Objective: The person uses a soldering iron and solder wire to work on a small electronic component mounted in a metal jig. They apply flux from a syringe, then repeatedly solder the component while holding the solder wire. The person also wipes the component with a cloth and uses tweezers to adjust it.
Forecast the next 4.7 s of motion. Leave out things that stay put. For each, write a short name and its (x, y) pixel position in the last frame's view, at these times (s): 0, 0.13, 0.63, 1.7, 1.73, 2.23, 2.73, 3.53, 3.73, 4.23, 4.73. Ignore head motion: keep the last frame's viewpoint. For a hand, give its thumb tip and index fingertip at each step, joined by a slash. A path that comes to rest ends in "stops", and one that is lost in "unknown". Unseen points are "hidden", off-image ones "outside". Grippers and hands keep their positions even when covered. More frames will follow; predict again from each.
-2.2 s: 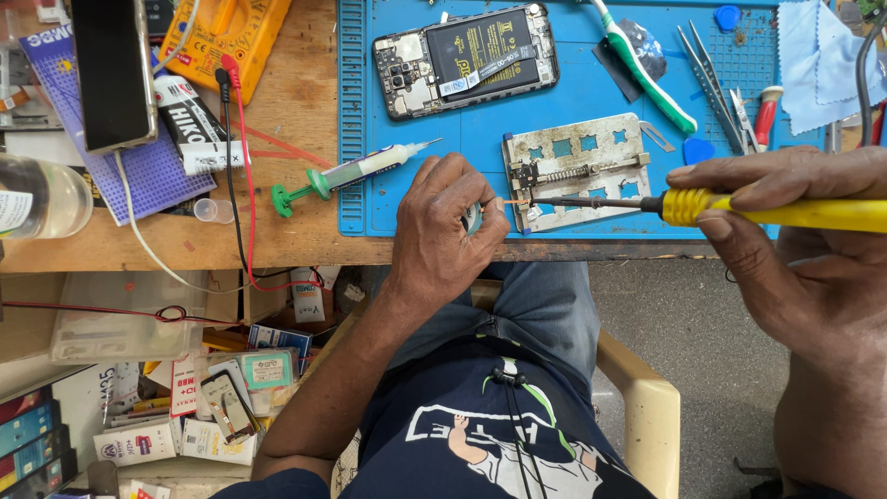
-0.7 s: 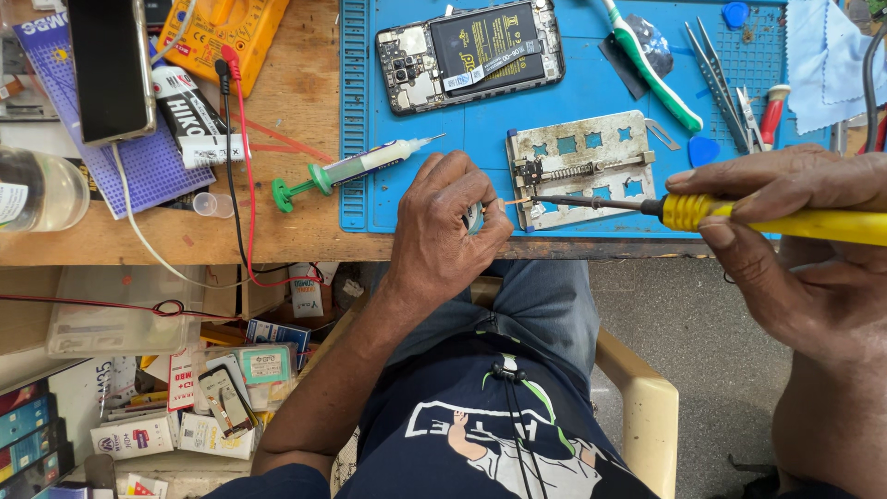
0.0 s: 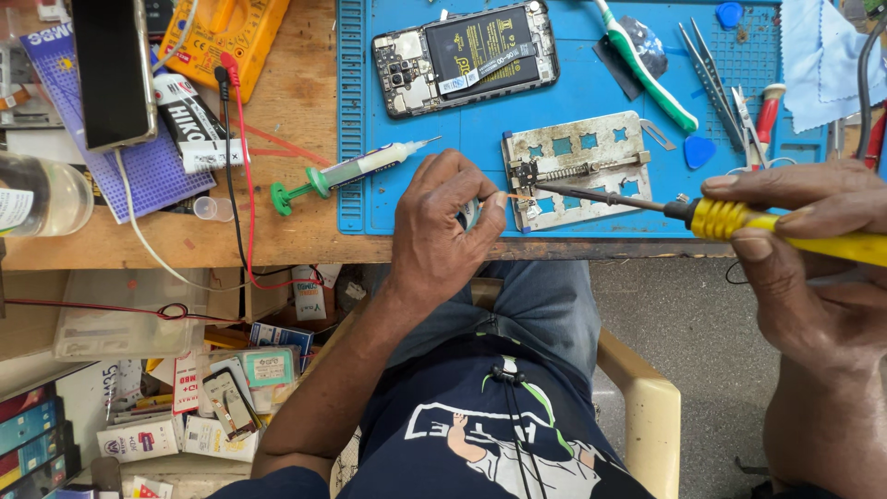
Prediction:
yellow-handled soldering iron: (728, 222) (723, 225) (704, 233) (700, 228) (700, 228) (726, 223) (710, 228) (701, 223) stops
right hand: (741, 228)/(795, 223) (732, 229)/(787, 226) (700, 235)/(743, 224) (690, 232)/(743, 206) (690, 232)/(743, 207) (721, 231)/(775, 217) (700, 229)/(755, 217) (697, 223)/(750, 208) (694, 224)/(746, 202) (683, 221)/(742, 200) (676, 221)/(739, 203)

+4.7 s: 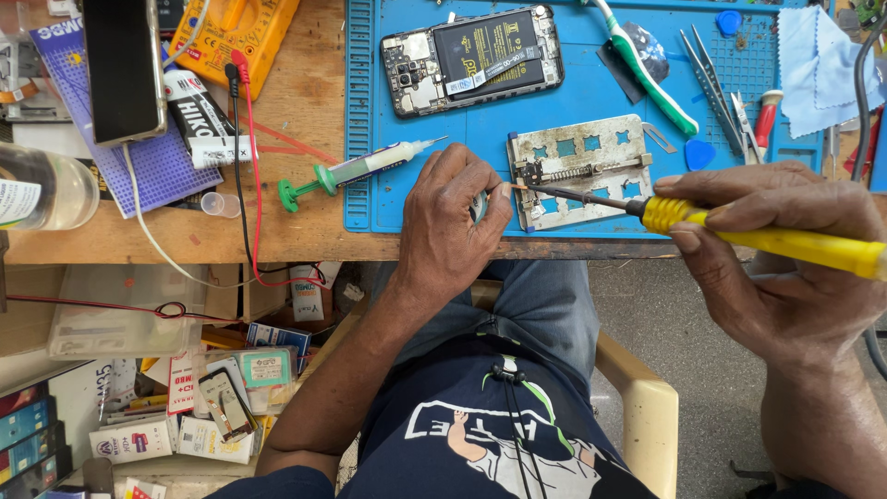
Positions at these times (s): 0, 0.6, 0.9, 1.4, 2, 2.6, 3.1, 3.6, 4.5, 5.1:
yellow-handled soldering iron: (696, 220) (686, 237) (671, 222) (768, 196) (752, 235) (697, 231) (691, 227) (690, 226) (691, 236) (673, 248)
small spool of copper solder wick: (478, 205) (465, 209) (438, 187) (405, 163) (471, 181) (480, 192) (481, 191) (479, 190) (482, 196) (482, 197)
left hand: (504, 189)/(494, 200) (489, 194)/(475, 197) (467, 175)/(459, 178) (440, 145)/(426, 157) (498, 165)/(479, 176) (504, 175)/(489, 187) (503, 176)/(490, 191) (501, 175)/(486, 190) (501, 183)/(487, 196) (502, 185)/(488, 199)
right hand: (676, 223)/(737, 205) (641, 242)/(677, 222) (630, 236)/(664, 219) (735, 226)/(791, 195) (774, 230)/(794, 217) (675, 215)/(697, 207) (668, 213)/(687, 205) (665, 217)/(685, 207) (664, 225)/(682, 214) (644, 235)/(657, 228)

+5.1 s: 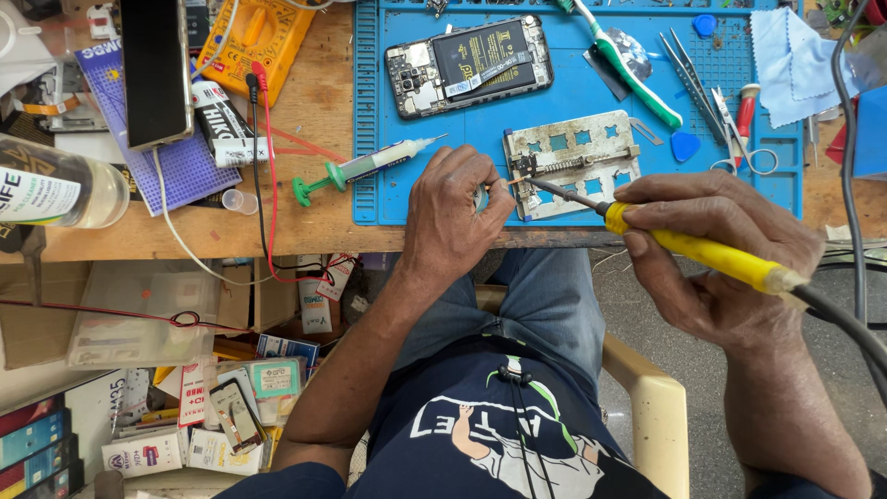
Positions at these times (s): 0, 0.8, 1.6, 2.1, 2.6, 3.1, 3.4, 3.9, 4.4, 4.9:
yellow-handled soldering iron: (656, 230) (695, 224) (668, 223) (673, 192) (673, 163) (667, 160) (738, 166) (684, 201) (670, 202) (668, 209)
small spool of copper solder wick: (481, 197) (481, 196) (482, 196) (482, 194) (481, 194) (479, 194) (464, 188) (480, 196) stops
right hand: (629, 220)/(639, 211) (686, 211)/(701, 204) (641, 210)/(658, 202) (656, 187)/(669, 171) (659, 156)/(672, 137) (655, 157)/(668, 139) (748, 157)/(761, 146) (665, 194)/(684, 183) (649, 197)/(666, 183) (644, 201)/(660, 191)

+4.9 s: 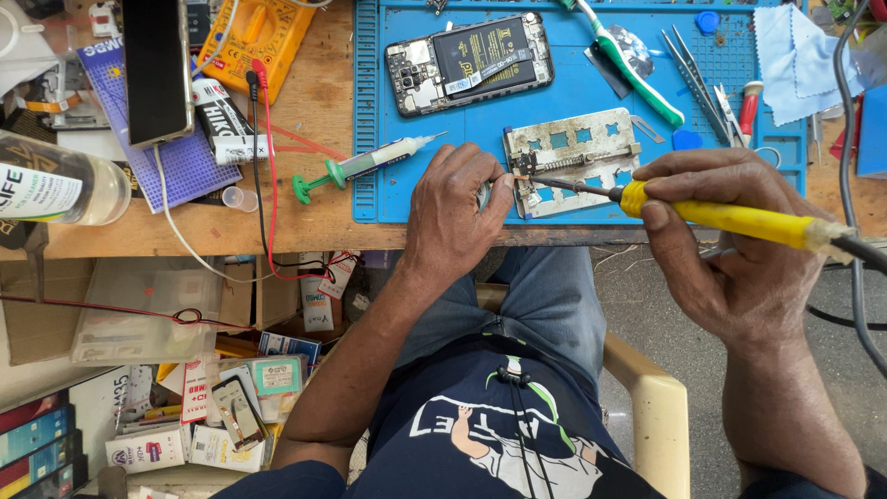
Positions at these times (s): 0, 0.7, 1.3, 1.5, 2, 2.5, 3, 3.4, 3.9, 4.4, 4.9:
yellow-handled soldering iron: (669, 207) (674, 206) (705, 208) (689, 211) (677, 214) (674, 216) (676, 217) (677, 214) (695, 226) (684, 226) (678, 226)
left hand: (508, 180)/(496, 189) (508, 185)/(497, 194) (512, 185)/(500, 195) (511, 185)/(500, 197) (511, 186)/(498, 197) (497, 208)/(485, 178) (502, 213)/(495, 180) (496, 213)/(493, 189) (498, 196)/(488, 190) stops
right hand: (645, 198)/(661, 189) (648, 200)/(666, 188) (691, 195)/(710, 185) (675, 204)/(694, 194) (653, 205)/(675, 195) (649, 205)/(664, 197) (651, 209)/(668, 198) (651, 207)/(672, 194) (681, 213)/(704, 199) (663, 214)/(688, 204) (655, 213)/(675, 206)

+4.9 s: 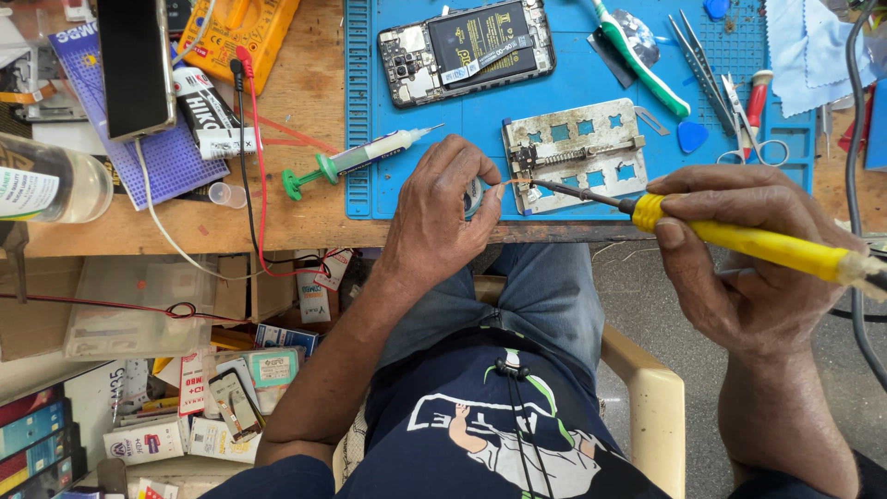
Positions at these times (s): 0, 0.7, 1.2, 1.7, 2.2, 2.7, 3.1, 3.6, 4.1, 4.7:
small spool of copper solder wick: (473, 197) (472, 196) (474, 195) (473, 196) (473, 196) (473, 196) (473, 196) (472, 195) (442, 180) (447, 180)
left hand: (497, 191)/(488, 186) (497, 190)/(488, 184) (499, 191)/(490, 184) (498, 192)/(488, 185) (498, 192)/(489, 184) (498, 193)/(489, 184) (498, 194)/(489, 185) (496, 192)/(487, 185) (473, 167)/(464, 168) (479, 170)/(470, 169)
right hand: (662, 210)/(683, 203) (657, 208)/(679, 198) (673, 207)/(693, 193) (665, 206)/(685, 195) (671, 206)/(690, 194) (667, 208)/(688, 195) (661, 207)/(683, 197) (661, 211)/(682, 202) (683, 210)/(704, 199) (680, 207)/(702, 197)

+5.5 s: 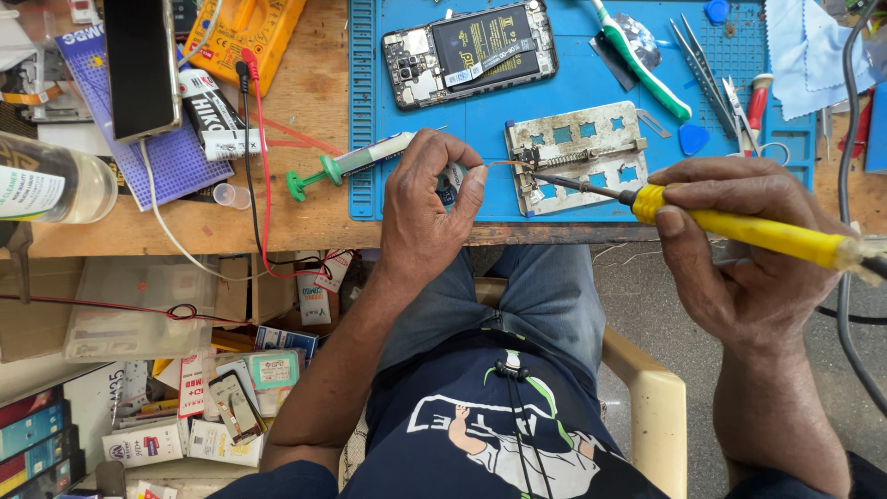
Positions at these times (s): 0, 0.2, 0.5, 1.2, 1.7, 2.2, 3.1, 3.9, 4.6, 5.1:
yellow-handled soldering iron: (683, 213) (685, 218) (682, 214) (692, 221) (678, 223) (677, 220) (680, 228) (763, 251) (759, 269) (767, 274)
small spool of copper solder wick: (450, 183) (450, 183) (453, 183) (479, 180) (477, 180) (478, 178) (478, 185) hidden hidden hidden
left hand: (485, 170)/(474, 171) (485, 169)/(474, 170) (486, 172)/(476, 171) (500, 173)/(490, 174) (495, 172)/(488, 175) (496, 171)/(488, 173) (500, 181)/(493, 184) (500, 204)/(535, 169) (506, 208)/(532, 186) (505, 203)/(532, 186)
right hand: (661, 203)/(684, 194) (662, 205)/(685, 196) (662, 203)/(682, 194) (673, 208)/(696, 199) (654, 208)/(676, 198) (650, 203)/(671, 196) (659, 213)/(683, 207) (791, 268)/(786, 264) (803, 294)/(773, 288) (804, 298)/(779, 289)

